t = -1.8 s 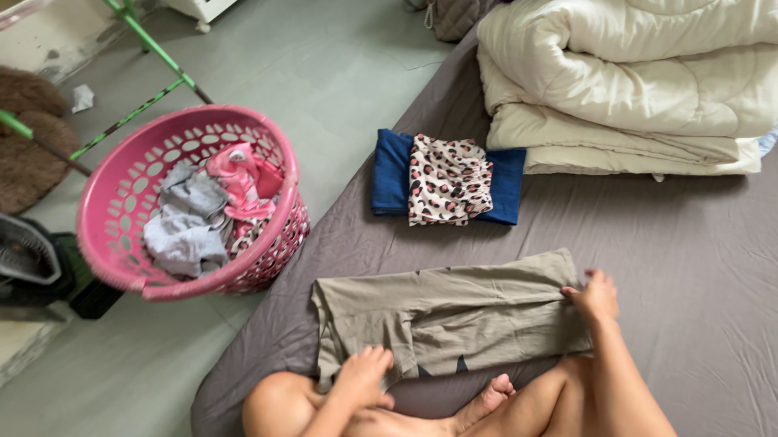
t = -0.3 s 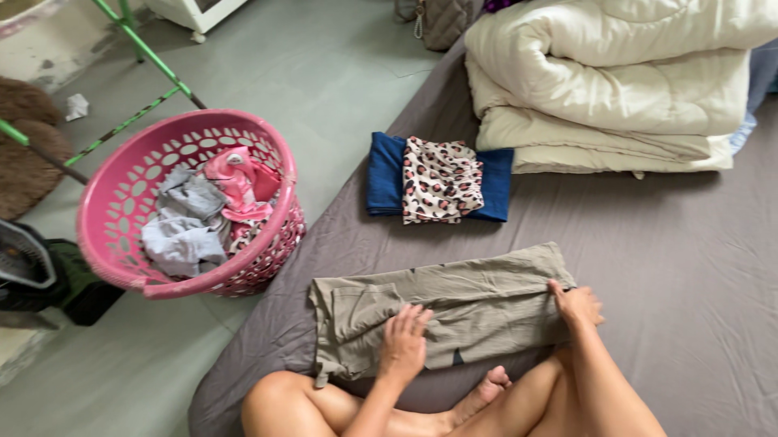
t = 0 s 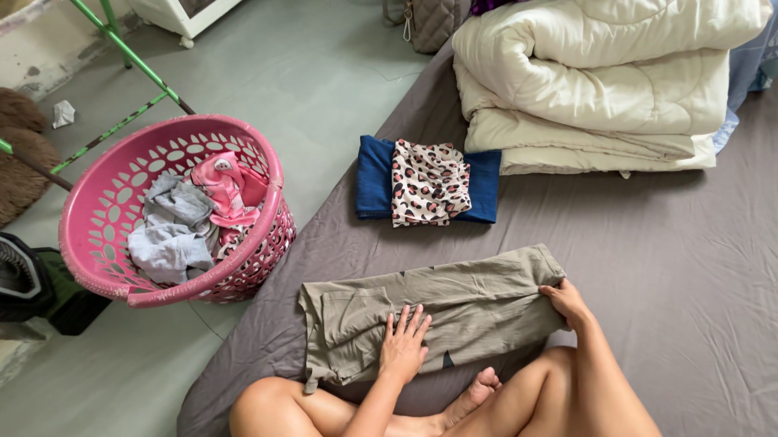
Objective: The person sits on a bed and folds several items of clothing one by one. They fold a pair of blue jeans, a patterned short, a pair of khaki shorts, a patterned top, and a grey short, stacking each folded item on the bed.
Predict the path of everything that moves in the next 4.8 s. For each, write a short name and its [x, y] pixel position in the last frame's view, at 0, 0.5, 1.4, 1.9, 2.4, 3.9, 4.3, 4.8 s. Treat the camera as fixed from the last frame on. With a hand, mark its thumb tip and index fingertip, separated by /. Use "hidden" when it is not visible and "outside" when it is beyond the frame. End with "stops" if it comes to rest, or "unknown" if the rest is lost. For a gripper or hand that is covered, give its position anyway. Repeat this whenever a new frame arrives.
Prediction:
khaki shirt with black print: [433, 316] [403, 325] [353, 332] [377, 316] [574, 215] [523, 253] stops
pink leopard-print top: [230, 240] [230, 240] [230, 240] [230, 240] [230, 240] [276, 241] [194, 197] [365, 291]
left hand: [426, 346]/[428, 314] [422, 312]/[416, 302] [328, 319]/[328, 307] [347, 294]/[323, 279] [447, 297]/[439, 279] [258, 250]/[256, 252] [218, 204]/[226, 187] [336, 273]/[332, 209]
right hand: [539, 282]/[546, 278] [469, 293]/[477, 282] [364, 318]/[373, 292] [397, 297]/[410, 284] [538, 241]/[543, 211] [244, 255]/[255, 255] [256, 233]/[268, 194] [430, 238]/[425, 231]

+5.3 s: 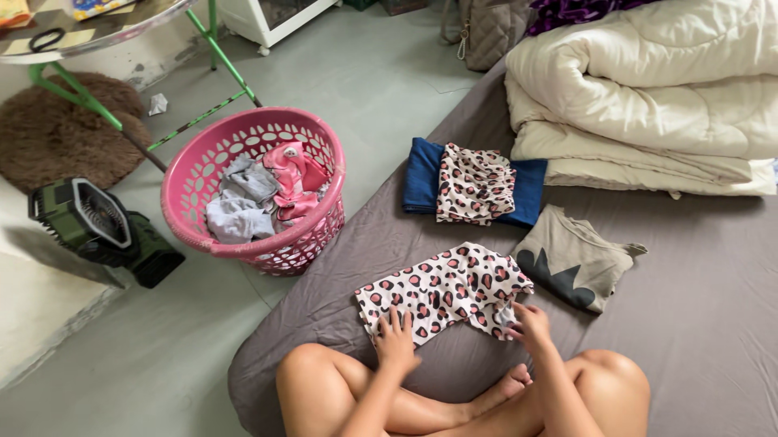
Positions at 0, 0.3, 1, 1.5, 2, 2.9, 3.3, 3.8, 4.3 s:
pink leopard-print top: [447, 291] [442, 288] [482, 350] [468, 241] [462, 247] [435, 284] [428, 293] [437, 303] [458, 240]
left hand: [417, 357]/[406, 310] [393, 334]/[394, 324] [471, 319]/[461, 312] [418, 233]/[417, 217] [380, 207]/[390, 192] [376, 337]/[388, 324] [365, 327]/[361, 321] [328, 335]/[336, 322] [324, 207]/[317, 168]
right hand: [509, 301]/[515, 302] [510, 282]/[511, 275] [498, 304]/[496, 301] [551, 210]/[546, 203] [546, 198]/[540, 180] [362, 233]/[352, 196] [462, 346]/[479, 305] [554, 301]/[545, 294] [613, 189]/[624, 164]

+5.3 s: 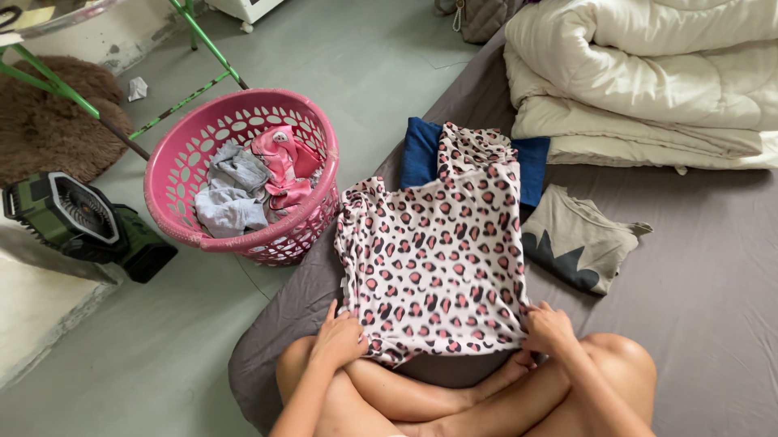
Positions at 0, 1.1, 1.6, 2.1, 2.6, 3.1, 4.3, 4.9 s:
pink leopard-print top: [435, 267] [440, 243] [435, 246] [440, 274] [462, 234] [448, 235] [455, 259] [449, 253]
left hand: [364, 340]/[357, 339] [370, 271]/[376, 269] [325, 285]/[328, 278] [312, 296]/[315, 291] [280, 186]/[272, 174] [313, 280]/[311, 267] [374, 261]/[371, 256] [359, 252]/[355, 247]
right hand: [531, 346]/[535, 334] [534, 269]/[542, 268] [577, 260]/[564, 250] [580, 292]/[568, 295] [695, 167]/[684, 174] [583, 282]/[579, 281] [563, 292]/[572, 293] [564, 285]/[574, 290]

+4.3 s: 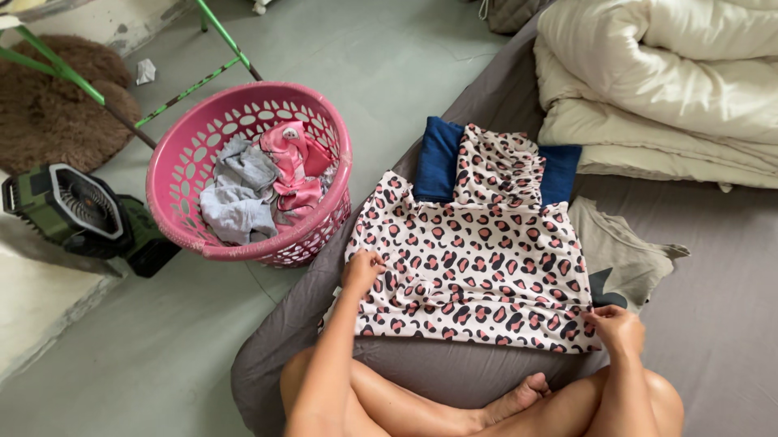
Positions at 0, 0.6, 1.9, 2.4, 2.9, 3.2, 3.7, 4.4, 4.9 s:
pink leopard-print top: [468, 273] [462, 268] [463, 266] [460, 262] [455, 289] [465, 288] [474, 294] [457, 315] [450, 320]
left hand: [383, 272]/[379, 266] [367, 262]/[363, 256] [356, 258]/[356, 254] [347, 310]/[325, 293] [323, 310]/[320, 305] [367, 237]/[357, 219] [391, 204]/[387, 204] [327, 288]/[328, 270] [329, 279]/[331, 271]
right hand: [583, 315]/[592, 316] [585, 308]/[596, 313] [587, 318]/[591, 306] [564, 302]/[583, 315] [580, 321]/[600, 318] [554, 250]/[565, 233] [564, 249]/[567, 241] [577, 300]/[589, 299] [585, 293]/[595, 305]

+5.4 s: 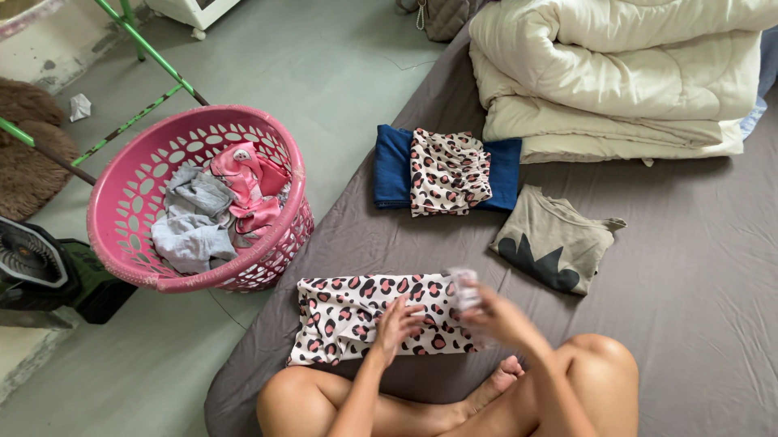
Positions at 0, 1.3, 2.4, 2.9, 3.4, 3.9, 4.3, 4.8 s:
pink leopard-print top: [383, 318] [389, 314] [453, 297] [462, 172] [454, 172] stops
light grey shorts: [193, 221] [193, 221] [193, 221] [193, 221] [193, 221] [197, 230] [197, 202] [376, 230]
left hand: [401, 304]/[409, 298] [357, 300]/[365, 294] [409, 262]/[437, 257] [428, 189]/[417, 170] [346, 192]/[350, 177] [228, 265]/[221, 255] [211, 221]/[220, 210] [305, 206]/[306, 183]
right hand: [473, 320]/[473, 284] [407, 294]/[414, 277] [483, 270]/[472, 270] [499, 152]/[497, 162] [364, 174]/[378, 145] [268, 235]/[269, 229] [274, 239]/[272, 195] [440, 204]/[439, 178]

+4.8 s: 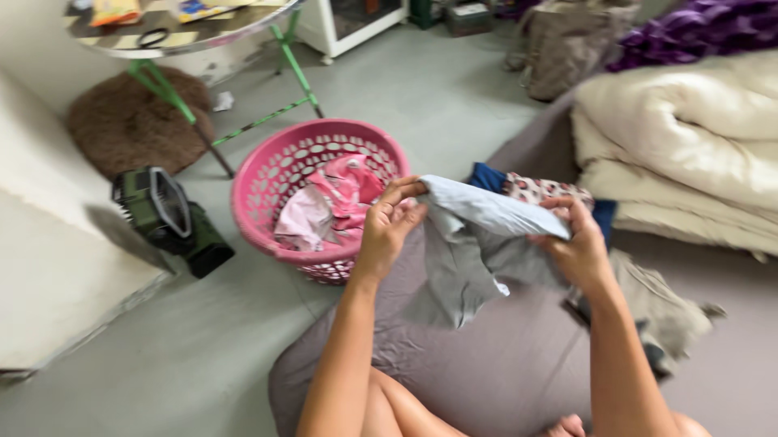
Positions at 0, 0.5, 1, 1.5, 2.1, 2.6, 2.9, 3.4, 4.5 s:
light grey shorts: [480, 243] [577, 284] [518, 363] [517, 368] [523, 329] [540, 340] [534, 369] [508, 291] [489, 309]
left hand: [426, 205]/[429, 186] [476, 230]/[489, 223] [449, 302]/[434, 296] [443, 356]/[436, 349] [460, 315]/[472, 320] [512, 356]/[510, 319] [504, 322]/[502, 296] [475, 348]/[484, 329] [481, 326]/[467, 309]
right hand: [537, 234]/[542, 210] [659, 273]/[632, 271] [580, 327]/[609, 314] [491, 304]/[498, 284] [581, 284]/[574, 280] [549, 338]/[554, 316] [556, 310]/[555, 293] [545, 357]/[545, 341] [499, 308]/[499, 307]

